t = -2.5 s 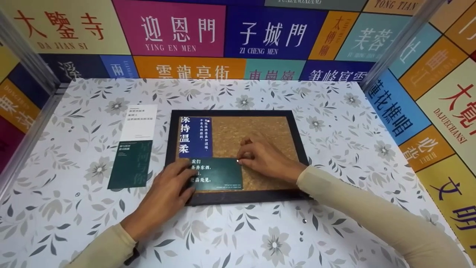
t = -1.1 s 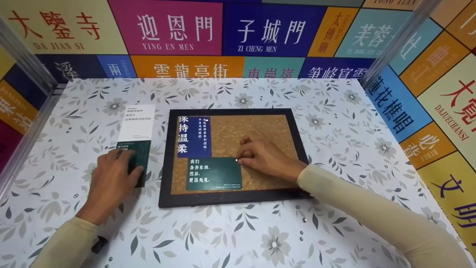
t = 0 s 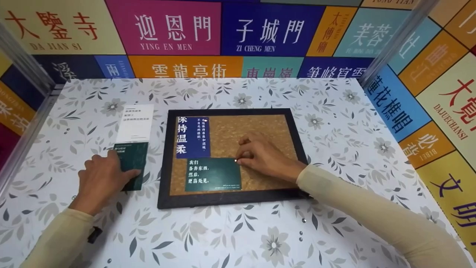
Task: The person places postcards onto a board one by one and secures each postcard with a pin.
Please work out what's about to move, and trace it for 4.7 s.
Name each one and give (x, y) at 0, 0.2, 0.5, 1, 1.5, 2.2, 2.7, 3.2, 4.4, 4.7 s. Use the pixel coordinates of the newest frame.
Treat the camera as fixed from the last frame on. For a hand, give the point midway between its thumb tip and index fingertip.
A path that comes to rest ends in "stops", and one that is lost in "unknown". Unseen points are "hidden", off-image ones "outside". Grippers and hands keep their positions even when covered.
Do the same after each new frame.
dark green portrait postcard with large faint characters: (127, 166) (127, 166) (126, 167) (124, 168) (124, 169) (119, 164) (127, 165) (128, 159) (156, 143) (166, 142)
left hand: (133, 164) (132, 167) (130, 168) (126, 169) (125, 169) (108, 161) (119, 163) (119, 155) (147, 140) (156, 139)

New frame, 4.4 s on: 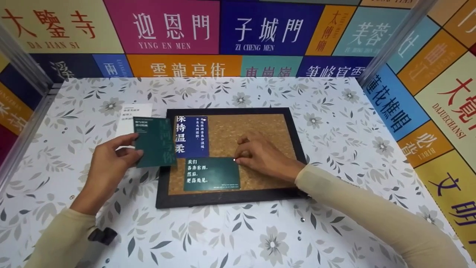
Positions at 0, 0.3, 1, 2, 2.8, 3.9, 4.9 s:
dark green portrait postcard with large faint characters: (155, 142) (164, 141) (186, 135) (204, 134) (217, 133) (224, 133) (227, 135)
left hand: (145, 139) (154, 139) (178, 133) (199, 130) (211, 128) (220, 127) (226, 134)

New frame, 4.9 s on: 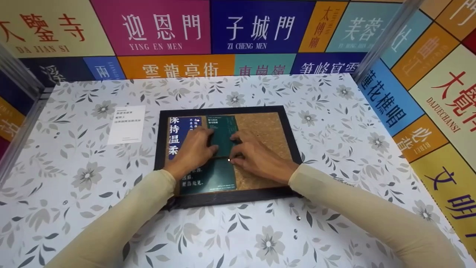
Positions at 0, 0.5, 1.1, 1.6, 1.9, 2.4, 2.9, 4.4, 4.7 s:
left hand: (220, 134) (222, 136) (225, 141) stops
right hand: (236, 157) (235, 157) (236, 157) (236, 157) (236, 157) (235, 157) (236, 157) (260, 181) (264, 184)

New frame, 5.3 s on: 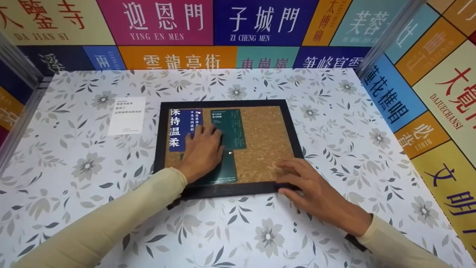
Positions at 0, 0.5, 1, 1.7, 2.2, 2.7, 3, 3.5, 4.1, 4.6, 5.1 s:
small silver thumbtack: (292, 200) (292, 200) (292, 200) (291, 199) (290, 198) (284, 188) (281, 182) (276, 172) (274, 164) (272, 158) (269, 151)
right hand: (282, 183) (295, 189) (295, 196) (295, 196) (294, 196) (288, 185) (286, 180) (281, 171) (278, 161) (276, 156) (274, 150)

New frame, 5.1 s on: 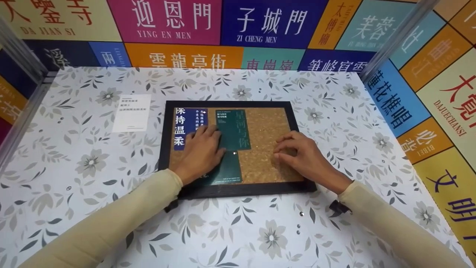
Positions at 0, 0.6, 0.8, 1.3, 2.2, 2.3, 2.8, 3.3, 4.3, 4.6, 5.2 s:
small silver thumbtack: (274, 153) (266, 143) (263, 141) (259, 133) (254, 125) (252, 123) (250, 119) (247, 114) (242, 110) stops
right hand: (279, 151) (272, 142) (269, 140) (264, 132) (258, 121) (257, 120) (255, 117) (251, 113) (249, 108) stops

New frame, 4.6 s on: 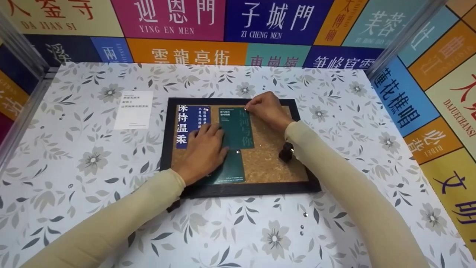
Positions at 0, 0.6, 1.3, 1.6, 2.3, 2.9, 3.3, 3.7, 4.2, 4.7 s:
left hand: (232, 135) (232, 135) (232, 136) (231, 136) (232, 135) (231, 134) (217, 125) (185, 116) (155, 111) (137, 112)

